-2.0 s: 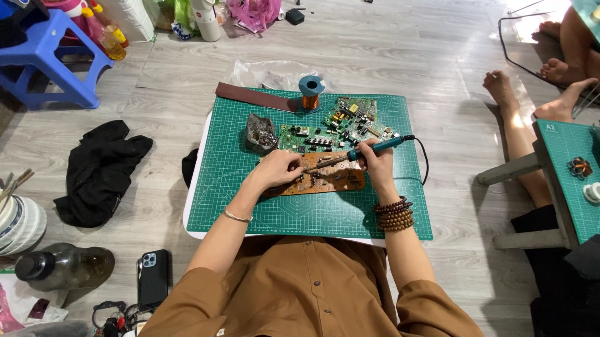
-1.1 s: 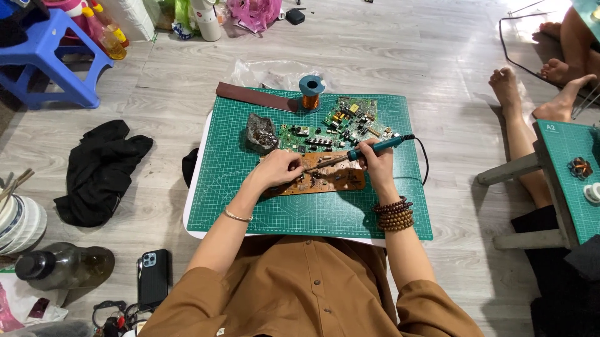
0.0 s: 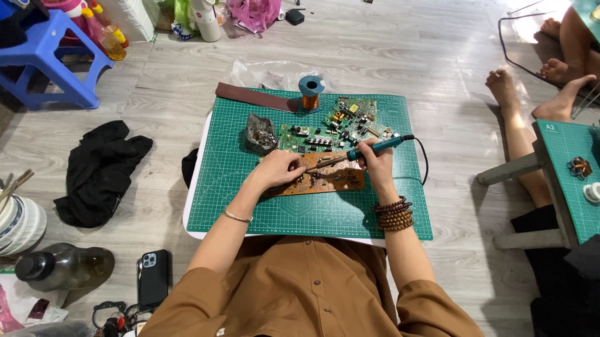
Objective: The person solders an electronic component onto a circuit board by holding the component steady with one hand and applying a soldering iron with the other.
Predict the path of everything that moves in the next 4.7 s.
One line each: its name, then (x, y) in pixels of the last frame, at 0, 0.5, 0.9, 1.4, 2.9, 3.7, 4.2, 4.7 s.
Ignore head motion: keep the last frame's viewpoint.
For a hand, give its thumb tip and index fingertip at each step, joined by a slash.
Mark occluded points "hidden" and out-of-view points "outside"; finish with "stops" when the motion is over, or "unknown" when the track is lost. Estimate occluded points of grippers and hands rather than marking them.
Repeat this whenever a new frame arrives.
teal soldering iron: (361, 153) (360, 152) (358, 152) (358, 153) (352, 140) (332, 121) stops
left hand: (302, 169)/(298, 170) (306, 179)/(298, 171) (306, 184)/(297, 171) (307, 182)/(297, 171) (306, 179)/(299, 170) stops
right hand: (362, 142)/(356, 148) (361, 143)/(356, 148) (360, 143)/(354, 149) (360, 143)/(354, 149) (352, 132)/(351, 137) (330, 106)/(332, 117) (335, 106)/(335, 118) (337, 107)/(337, 119)

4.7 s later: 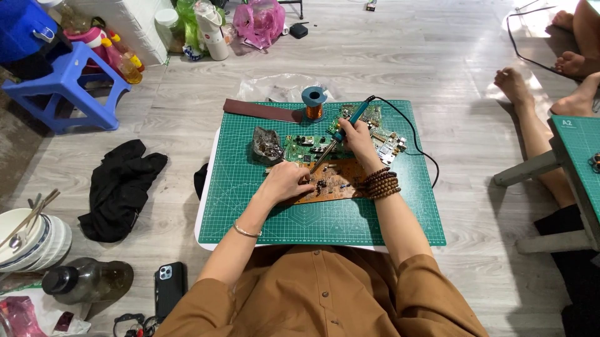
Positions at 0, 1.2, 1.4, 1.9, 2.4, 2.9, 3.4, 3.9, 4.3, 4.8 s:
teal soldering iron: (341, 134) (344, 134) (345, 134) (344, 135) (344, 135) (346, 136) (360, 149) stops
left hand: (311, 188)/(305, 180) (311, 186)/(305, 179) (311, 186)/(304, 179) (310, 183)/(303, 181) (310, 179)/(301, 183) stops
right hand: (343, 118)/(342, 129) (344, 120)/(345, 131) (345, 119)/(345, 130) (344, 121)/(345, 132) (344, 121)/(346, 133) (346, 121)/(346, 131) (361, 137)/(358, 145) stops

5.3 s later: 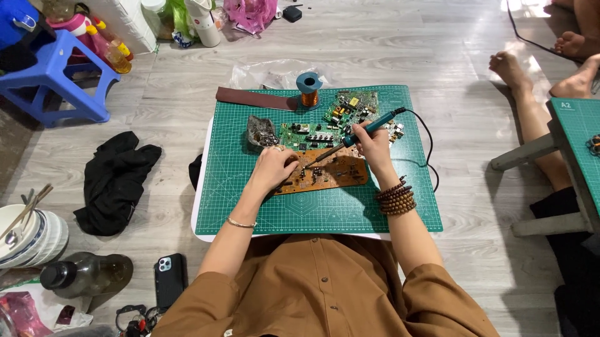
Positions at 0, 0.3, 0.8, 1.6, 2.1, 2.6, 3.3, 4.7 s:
teal soldering iron: (355, 138) (355, 138) (356, 137) (358, 137) (359, 137) (366, 135) stops
left hand: (296, 163)/(297, 159) (295, 162)/(296, 160) (290, 168)/(296, 160) (297, 163)/(298, 158) (297, 163)/(298, 159) (309, 175)/(310, 172) (314, 180)/(308, 177) (316, 175)/(310, 174)
right hand: (356, 125)/(352, 133) (356, 125)/(352, 133) (357, 124)/(353, 132) (360, 123)/(356, 132) (361, 123)/(357, 132) (370, 119)/(365, 130) (374, 118)/(370, 129) (374, 118)/(369, 131)

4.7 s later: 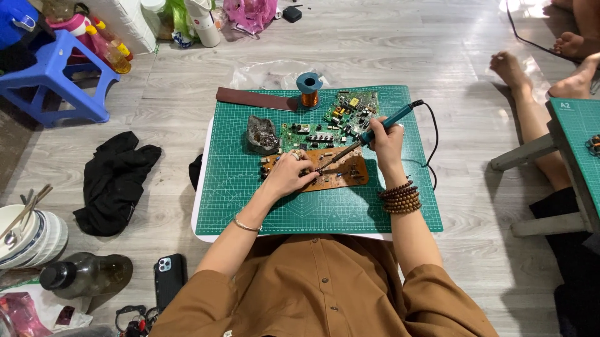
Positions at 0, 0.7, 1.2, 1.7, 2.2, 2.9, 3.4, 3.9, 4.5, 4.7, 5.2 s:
teal soldering iron: (370, 135) (369, 135) (368, 136) (370, 134) (370, 134) (369, 135) (373, 133) (377, 135) (394, 135) (401, 136) (400, 138)
left hand: (316, 175)/(310, 174) (315, 174)/(313, 173) (316, 174)/(314, 173) (306, 164)/(306, 159) (300, 160)/(300, 160) (302, 166)/(302, 164) (301, 166)/(301, 164) (305, 166)/(305, 165) (309, 166)/(305, 169) (308, 165)/(302, 168) (334, 169)/(337, 158)
right hand: (374, 118)/(369, 131) (371, 120)/(367, 131) (370, 120)/(366, 132) (373, 118)/(368, 130) (373, 119)/(367, 131) (372, 119)/(366, 130) (377, 118)/(371, 129) (383, 119)/(377, 130) (402, 117)/(397, 130) (410, 117)/(403, 131) (409, 121)/(406, 133)

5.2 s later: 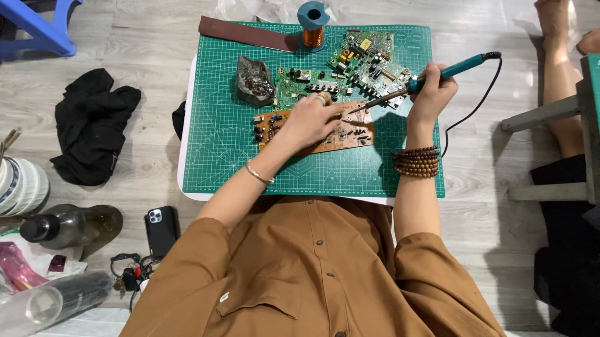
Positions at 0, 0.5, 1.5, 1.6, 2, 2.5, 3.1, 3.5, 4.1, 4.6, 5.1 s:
teal soldering iron: (419, 84) (409, 81) (406, 77) stops
right hand: (434, 62)/(427, 78) (421, 57)/(412, 78) (414, 57)/(405, 76) stops

